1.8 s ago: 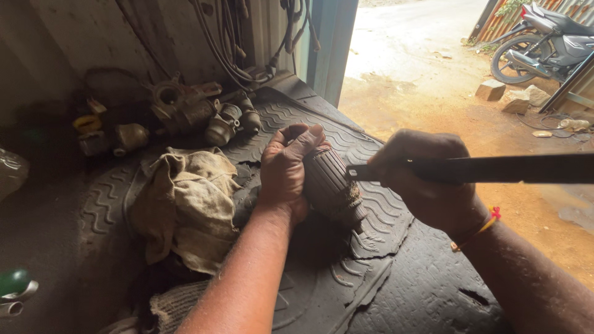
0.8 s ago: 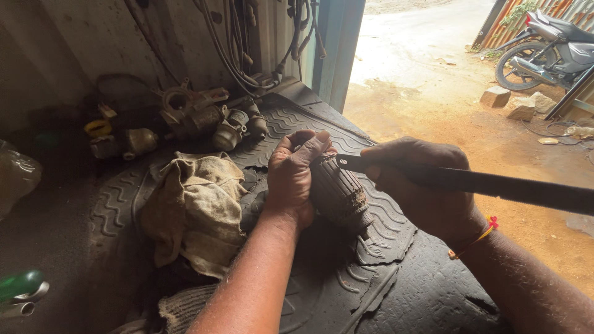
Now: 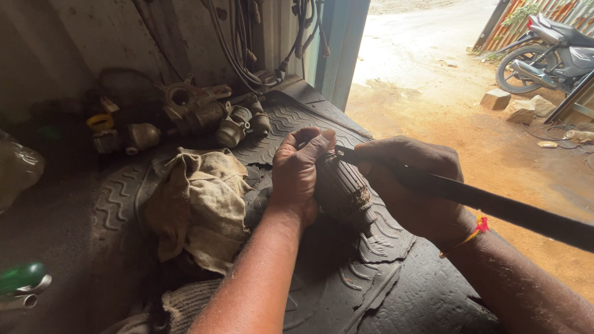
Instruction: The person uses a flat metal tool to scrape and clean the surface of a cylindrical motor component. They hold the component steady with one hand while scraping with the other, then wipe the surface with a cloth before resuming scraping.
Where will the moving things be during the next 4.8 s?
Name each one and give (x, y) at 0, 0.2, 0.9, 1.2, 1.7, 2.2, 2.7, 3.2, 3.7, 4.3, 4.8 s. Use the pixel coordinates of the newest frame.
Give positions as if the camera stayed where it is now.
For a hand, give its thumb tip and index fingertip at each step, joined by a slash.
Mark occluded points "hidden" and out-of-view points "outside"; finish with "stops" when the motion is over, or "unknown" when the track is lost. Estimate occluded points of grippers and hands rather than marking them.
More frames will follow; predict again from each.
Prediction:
flat black metal blade: (466, 195) (467, 195) (472, 191) (470, 185) (469, 177) (470, 202) (473, 196) (472, 199) (470, 194) stops
right hand: (363, 164)/(360, 151) (365, 163)/(362, 155) (375, 160)/(373, 156) (371, 153)/(368, 150) (381, 159)/(367, 151) (385, 173)/(373, 164) (398, 180)/(388, 173) (377, 167)/(373, 160) (371, 159)/(367, 152) (387, 174)/(375, 164) (384, 168)/(381, 158)

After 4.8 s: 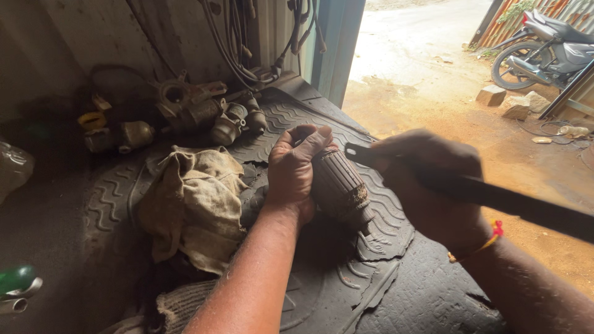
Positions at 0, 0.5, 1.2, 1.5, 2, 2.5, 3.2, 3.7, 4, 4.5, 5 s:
flat black metal blade: (471, 190) (468, 191) (467, 183) (471, 179) (488, 167) (490, 166) (475, 172) (474, 179) (476, 193) (478, 190) (487, 176)
right hand: (381, 166)/(379, 155) (368, 163)/(365, 151) (379, 169)/(371, 160) (390, 175)/(382, 166) (409, 149)/(402, 144) (406, 159)/(400, 155) (387, 167)/(378, 153) (379, 170)/(374, 166) (380, 176)/(374, 173) (393, 187)/(393, 183) (398, 187)/(388, 184)

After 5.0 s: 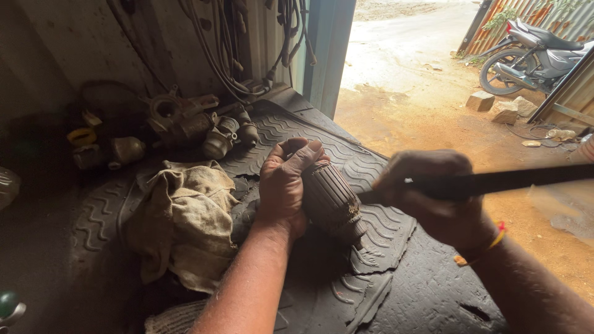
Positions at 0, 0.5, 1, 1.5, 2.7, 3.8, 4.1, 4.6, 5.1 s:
flat black metal blade: (477, 184) (469, 183) (465, 185) (461, 190) (462, 192) (468, 192) (471, 181) (470, 188) (472, 190)
left hand: (315, 146)/(304, 140) (315, 145)/(304, 139) (305, 140)/(301, 140) (309, 139)/(302, 139) (309, 141)/(304, 140) (309, 139)/(305, 140) (311, 139)/(304, 140) (317, 142)/(313, 142) (320, 144)/(307, 137)
right hand: (391, 196)/(381, 193) (379, 179)/(373, 172) (375, 175)/(373, 158) (365, 171)/(361, 161) (365, 171)/(362, 162) (379, 183)/(376, 181) (391, 179)/(392, 184) (366, 156)/(361, 155) (360, 154)/(358, 152)

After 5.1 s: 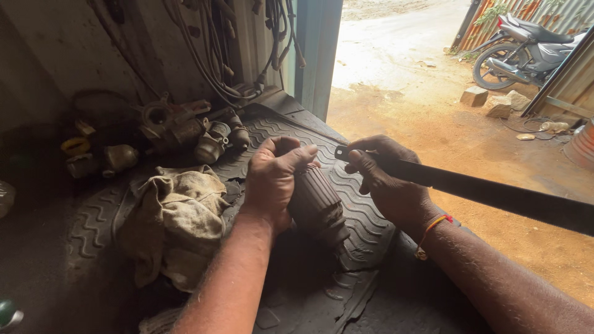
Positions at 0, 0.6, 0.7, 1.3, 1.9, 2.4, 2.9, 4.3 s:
ribbed cylindrical motor armature: (315, 200) (321, 198) (322, 197) (325, 198) (319, 193) (320, 194) (323, 195) (298, 185)
flat black metal blade: (461, 186) (452, 187) (449, 189) (450, 195) (454, 174) (449, 184) (447, 189) (461, 165)
left hand: (311, 146)/(299, 139) (308, 144)/(303, 139) (308, 144)/(304, 138) (315, 146)/(308, 135) (310, 144)/(303, 136) (312, 144)/(305, 134) (311, 145)/(304, 136) (288, 136)/(285, 132)
right hand: (352, 154)/(349, 152) (371, 162)/(370, 155) (365, 169)/(362, 158) (352, 170)/(350, 160) (380, 164)/(369, 154) (357, 164)/(350, 154) (352, 168)/(345, 157) (323, 162)/(318, 166)

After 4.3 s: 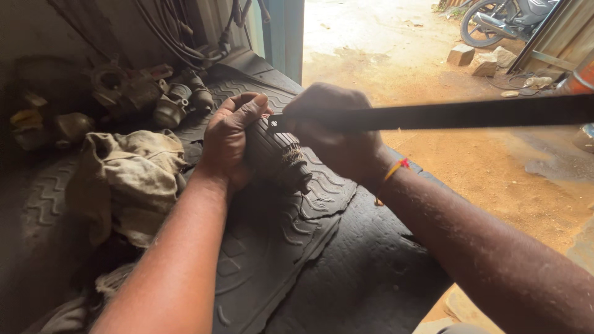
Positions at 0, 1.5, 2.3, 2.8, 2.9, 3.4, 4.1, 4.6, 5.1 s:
ribbed cylindrical motor armature: (273, 149) (278, 151) (275, 151) (280, 153) (281, 152) (284, 154) (291, 151) stops
flat black metal blade: (427, 116) (421, 126) (433, 106) (430, 111) (424, 111) (418, 112) (419, 111) (417, 119) (413, 128)
left hand: (257, 99)/(256, 95) (264, 104)/(262, 99) (260, 105)/(258, 99) (265, 106)/(262, 100) (268, 104)/(269, 100) (267, 104)/(267, 100) (277, 107)/(273, 100) stops
right hand: (292, 122)/(286, 127) (294, 117)/(289, 106) (303, 121)/(294, 123) (311, 125)/(301, 126) (312, 125)/(302, 126) (310, 120)/(297, 115) (320, 126)/(310, 128) (318, 125)/(308, 123) (302, 121)/(295, 113)

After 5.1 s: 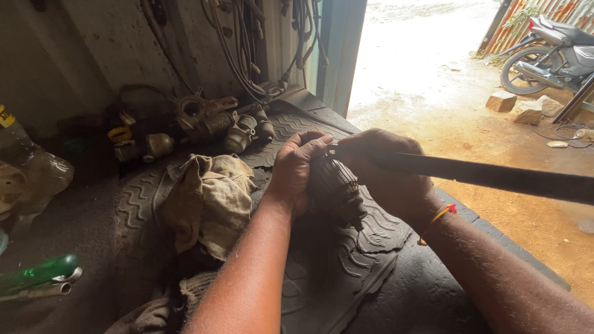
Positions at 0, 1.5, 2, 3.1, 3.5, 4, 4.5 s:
ribbed cylindrical motor armature: (334, 184) (344, 186) stops
left hand: (324, 138)/(321, 134) (334, 139)/(328, 135) stops
right hand: (350, 155)/(344, 147) (360, 163)/(355, 157) (356, 157)/(352, 151) (360, 162)/(355, 157) (363, 159)/(363, 156) (372, 172)/(360, 169) (369, 167)/(365, 164)

